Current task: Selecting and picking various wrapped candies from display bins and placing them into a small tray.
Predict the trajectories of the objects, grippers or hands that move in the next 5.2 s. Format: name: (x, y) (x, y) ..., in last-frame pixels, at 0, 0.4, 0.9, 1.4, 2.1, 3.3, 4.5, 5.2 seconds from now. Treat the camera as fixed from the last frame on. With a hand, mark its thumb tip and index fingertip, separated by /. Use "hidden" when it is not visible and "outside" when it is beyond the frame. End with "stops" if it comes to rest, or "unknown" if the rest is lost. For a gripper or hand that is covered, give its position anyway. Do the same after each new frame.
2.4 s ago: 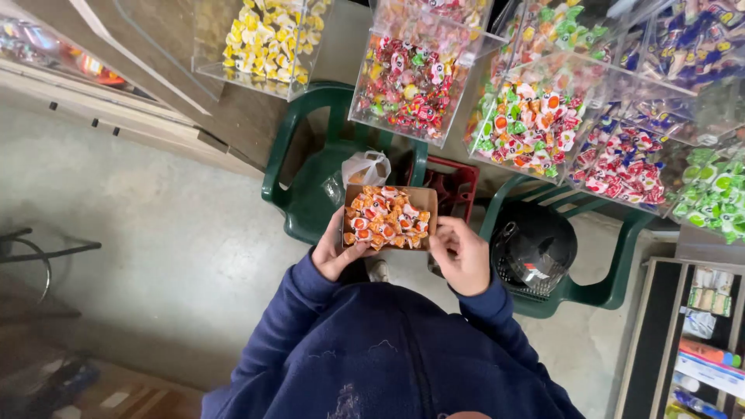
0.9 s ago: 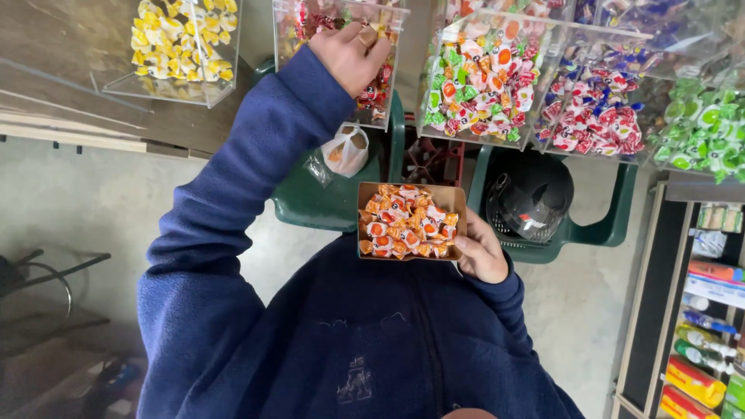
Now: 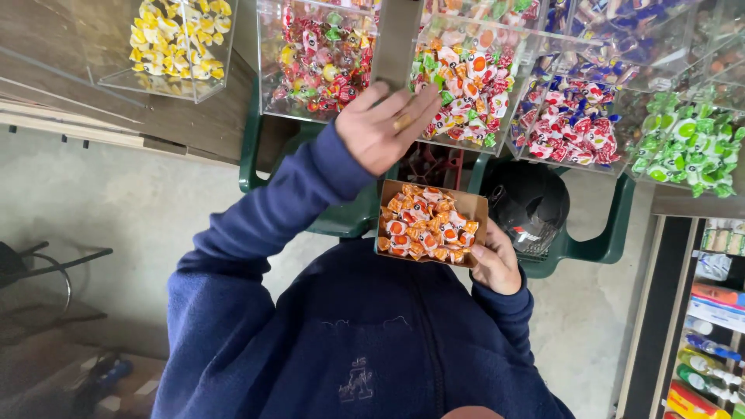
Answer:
cardboard tray of orange candies: (431, 223) (372, 219) (304, 218) (319, 221) (333, 220) (410, 216) (405, 219) (414, 223)
left hand: (414, 131)/(434, 97) (332, 214)/(325, 163) (262, 216)/(277, 183) (283, 219)/(293, 185) (291, 213)/(306, 184) (360, 66)/(359, 56) (302, 60)/(293, 24) (338, 98)/(330, 83)
right hand: (474, 246)/(464, 209) (423, 235)/(417, 195) (381, 160)/(371, 146) (358, 71)/(352, 56) (452, 114)/(454, 105) (453, 223)/(442, 192) (447, 225)/(434, 191) (458, 229)/(444, 197)

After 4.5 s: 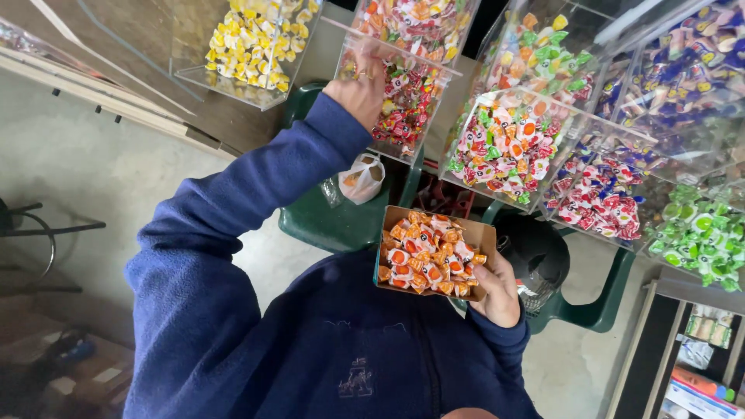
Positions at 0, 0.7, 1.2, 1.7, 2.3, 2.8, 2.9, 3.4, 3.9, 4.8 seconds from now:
cardboard tray of orange candies: (435, 254) (443, 259) (459, 268) (456, 265) (451, 259) (443, 259) (442, 263) (463, 268) (453, 252) (333, 218)
left hand: (369, 89)/(369, 57) (409, 133)/(407, 119) (488, 131)/(489, 122) (449, 186)/(469, 170) (389, 85)/(386, 85) (401, 83)/(408, 70) (396, 81)/(406, 63) (457, 172)/(475, 159) (399, 227)/(433, 196) (301, 234)/(320, 195)
right hand: (477, 267)/(467, 232) (487, 273)/(475, 239) (504, 285)/(493, 249) (500, 278)/(484, 244) (495, 271)/(480, 240) (488, 269)/(473, 235) (489, 273)/(471, 239) (508, 285)/(494, 252) (499, 269)/(485, 234) (413, 118)/(439, 102)

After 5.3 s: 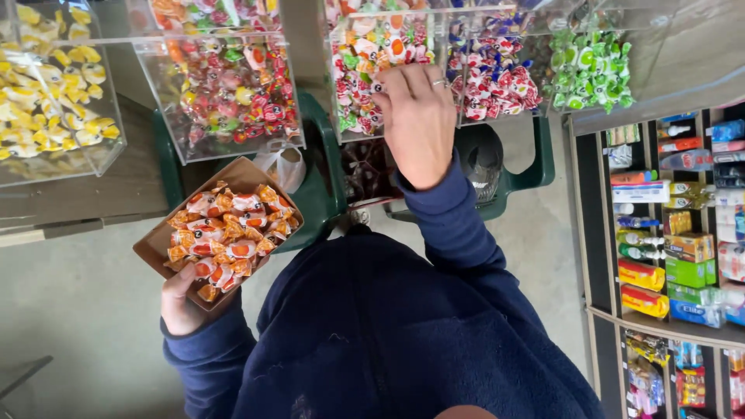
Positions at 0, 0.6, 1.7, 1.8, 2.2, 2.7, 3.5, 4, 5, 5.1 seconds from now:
cardboard tray of orange candies: (220, 234) (237, 226) (258, 230) (257, 229) (245, 232) (241, 234) (241, 246) (203, 260) (217, 265) (228, 253)
left hand: (193, 270)/(193, 213) (199, 264)/(212, 208) (217, 259)/(234, 207) (214, 258)/(231, 208) (203, 261)/(220, 215) (198, 261)/(221, 214) (197, 275)/(216, 231) (159, 295)/(181, 245) (161, 293)/(191, 245) (180, 271)/(212, 225)
right hand: (380, 96)/(384, 75) (382, 110)/(372, 99) (441, 109)/(454, 93) (359, 143)/(350, 133) (245, 87)/(248, 82) (252, 130)/(247, 125) (217, 84)/(199, 47) (216, 90)/(218, 89) (240, 258)/(213, 207) (280, 225)/(250, 189)

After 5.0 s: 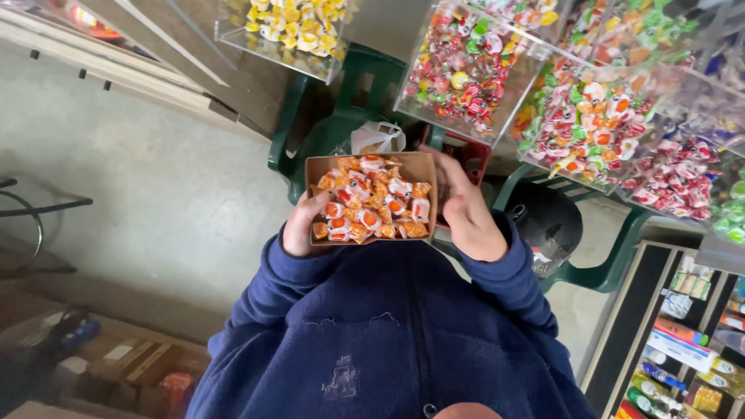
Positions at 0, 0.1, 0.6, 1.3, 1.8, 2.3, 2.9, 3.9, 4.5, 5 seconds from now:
cardboard tray of orange candies: (370, 198) (400, 193) (451, 132) (583, 133) (595, 127) (603, 137) (598, 144) (577, 119) (588, 120) (577, 117)
left hand: (324, 196)/(352, 169) (354, 187)/(383, 162) (400, 157)/(389, 106) (534, 154)/(541, 101) (528, 135)/(541, 91) (533, 143)/(576, 95) (559, 108)/(601, 88) (556, 155)/(601, 116) (542, 195)/(640, 123) (427, 40)/(436, 11)
right hand: (449, 203)/(424, 148) (486, 193)/(451, 149) (513, 160)/(523, 119) (650, 170)/(655, 134) (570, 190)/(692, 150) (562, 204)/(630, 191) (549, 198)/(665, 179) (545, 168)/(649, 110) (535, 178)/(664, 120) (522, 228)/(601, 206)

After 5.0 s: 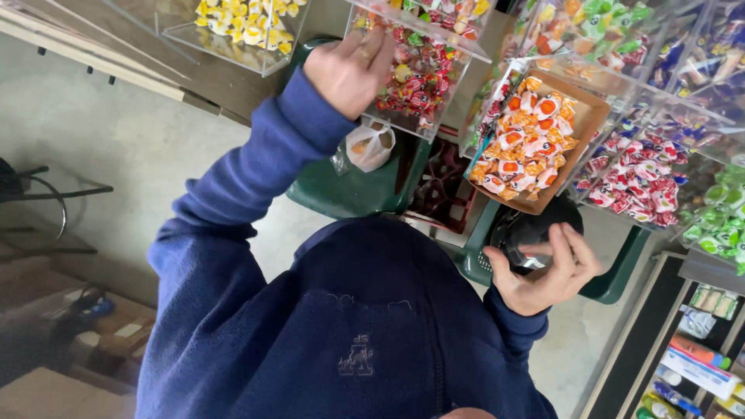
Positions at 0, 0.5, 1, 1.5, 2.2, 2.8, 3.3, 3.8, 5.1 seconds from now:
orange wrapped candy: hidden hidden (475, 140) (554, 134) (565, 140) stops
red and white wrapped candy: hidden hidden hidden hidden hidden (486, 247) (715, 196) hidden hidden
left hand: (383, 61)/(388, 34) (389, 57)/(375, 49) (469, 141)/(481, 122) (511, 154)/(545, 131) (446, 47)/(468, 27) (450, 245)/(482, 234) (455, 254)/(469, 241) (381, 63)/(390, 41) (439, 256)/(474, 236)
right hand: (485, 245)/(559, 228) (472, 242)/(504, 227) (492, 222)/(512, 224) (496, 218)/(512, 221) (485, 226)/(498, 231) (460, 248)/(463, 237) (710, 202)/(726, 211) (627, 219)/(641, 219) (468, 256)/(495, 244)

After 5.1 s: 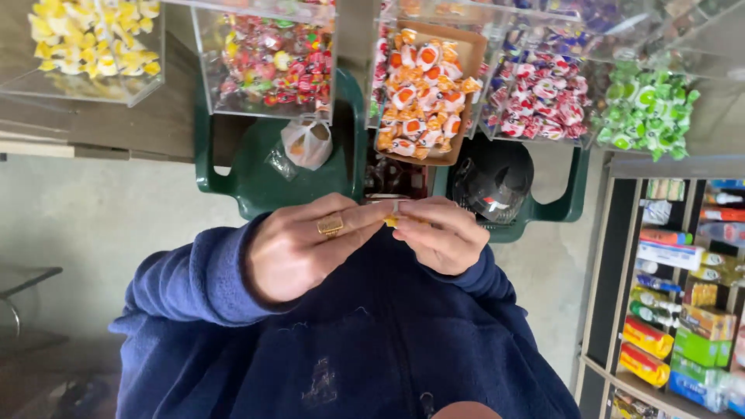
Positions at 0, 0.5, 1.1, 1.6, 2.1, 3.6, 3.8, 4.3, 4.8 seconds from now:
yellow wrapped candy: (392, 216) (384, 225) (8, 66) hidden hidden hidden hidden hidden hidden
green wrapped candy: hidden hidden hidden hidden hidden (356, 218) (374, 228) (415, 232) (518, 208)
red and white wrapped candy: hidden hidden hidden hidden hidden hidden hidden (351, 101) (510, 189)
left hand: (352, 248)/(376, 218) (362, 229)/(365, 218) (90, 60)/(81, 49) (272, 37)/(259, 4) (258, 34)/(248, 19) (278, 91)/(274, 74) (276, 43)/(267, 33) (323, 124)/(315, 123) (431, 227)/(451, 199)
right hand: (394, 233)/(412, 215) (382, 231)/(396, 201) (368, 254)/(364, 221) (374, 250)/(372, 223) (371, 248)/(367, 220) (351, 221)/(348, 209) (366, 232)/(363, 222) (411, 232)/(408, 233) (510, 210)/(506, 196)

